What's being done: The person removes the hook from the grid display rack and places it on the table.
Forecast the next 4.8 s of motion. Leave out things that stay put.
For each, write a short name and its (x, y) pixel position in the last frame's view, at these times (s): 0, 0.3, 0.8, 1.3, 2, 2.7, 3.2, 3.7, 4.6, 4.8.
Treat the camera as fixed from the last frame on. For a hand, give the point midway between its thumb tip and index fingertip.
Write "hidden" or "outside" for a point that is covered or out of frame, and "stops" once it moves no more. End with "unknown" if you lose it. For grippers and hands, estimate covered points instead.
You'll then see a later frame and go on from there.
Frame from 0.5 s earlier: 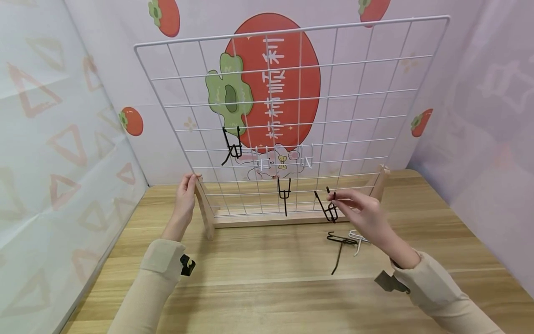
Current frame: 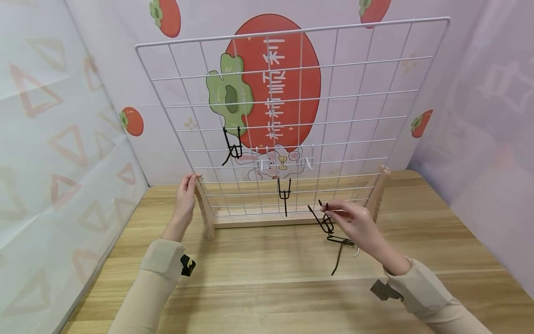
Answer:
black wire hook: (325, 222) (324, 228) (323, 234) (323, 239) (320, 241) (316, 243) (317, 244) stops
right hand: (328, 212) (324, 217) (321, 224) (318, 230) (317, 237) (316, 248) (315, 258) (315, 266) (312, 274) (312, 273)

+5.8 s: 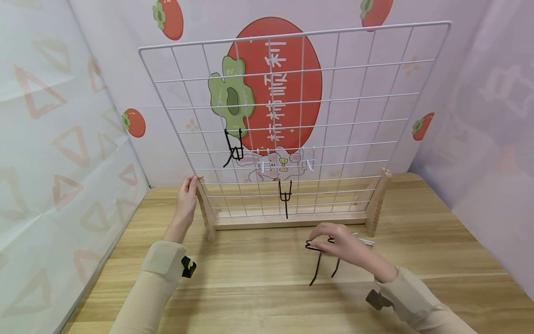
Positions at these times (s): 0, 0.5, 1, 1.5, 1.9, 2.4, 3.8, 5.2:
right hand: (312, 244) (314, 228) (315, 211) (317, 194) (319, 183) (315, 175) (310, 172) (313, 162)

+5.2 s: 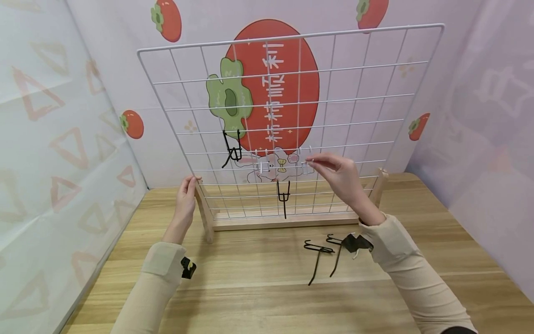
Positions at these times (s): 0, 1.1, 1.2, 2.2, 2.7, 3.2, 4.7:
white wire hook: (306, 163) (307, 159) (307, 159) (307, 174) (306, 188) (305, 199) (297, 228)
right hand: (311, 162) (313, 159) (313, 160) (312, 177) (311, 190) (309, 201) (297, 227)

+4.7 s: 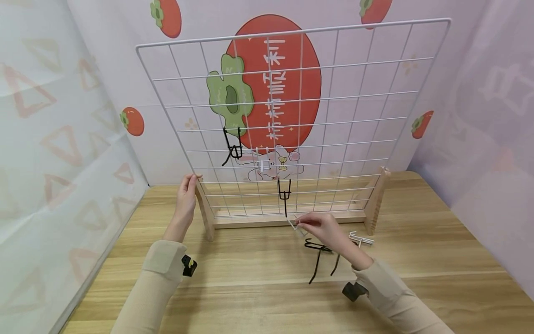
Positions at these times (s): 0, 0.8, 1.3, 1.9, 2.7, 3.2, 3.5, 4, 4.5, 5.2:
white wire hook: (298, 227) (292, 234) (291, 234) (291, 235) (290, 236) (289, 237) stops
right hand: (298, 225) (291, 233) (290, 236) (292, 238) (291, 244) (289, 246) (288, 247) (286, 237) (289, 226) (290, 218)

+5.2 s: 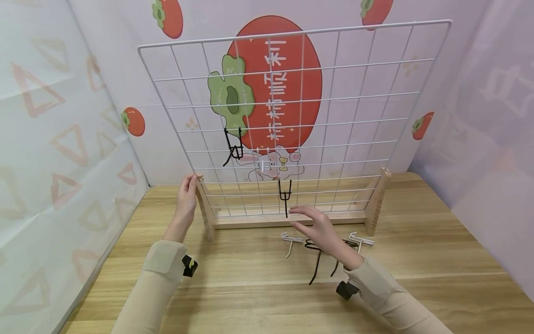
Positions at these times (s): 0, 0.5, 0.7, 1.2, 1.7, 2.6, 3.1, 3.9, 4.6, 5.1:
right hand: (291, 219) (288, 219) (287, 218) (286, 218) (285, 215) (284, 208) (285, 205) (288, 196) (289, 200) (288, 208)

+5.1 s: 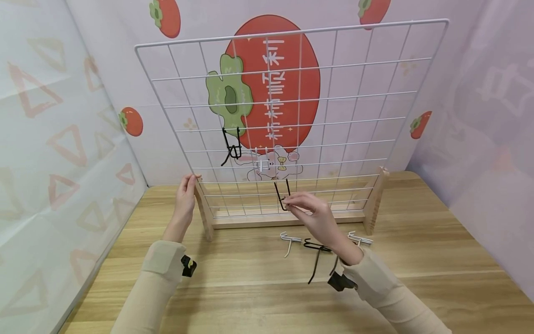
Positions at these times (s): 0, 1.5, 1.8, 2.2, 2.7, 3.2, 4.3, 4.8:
black wire hook: (284, 200) (285, 233) (286, 240) (286, 247) (287, 253) (288, 258) stops
right hand: (287, 208) (286, 241) (287, 248) (286, 254) (286, 260) (286, 266) (288, 280) (287, 283)

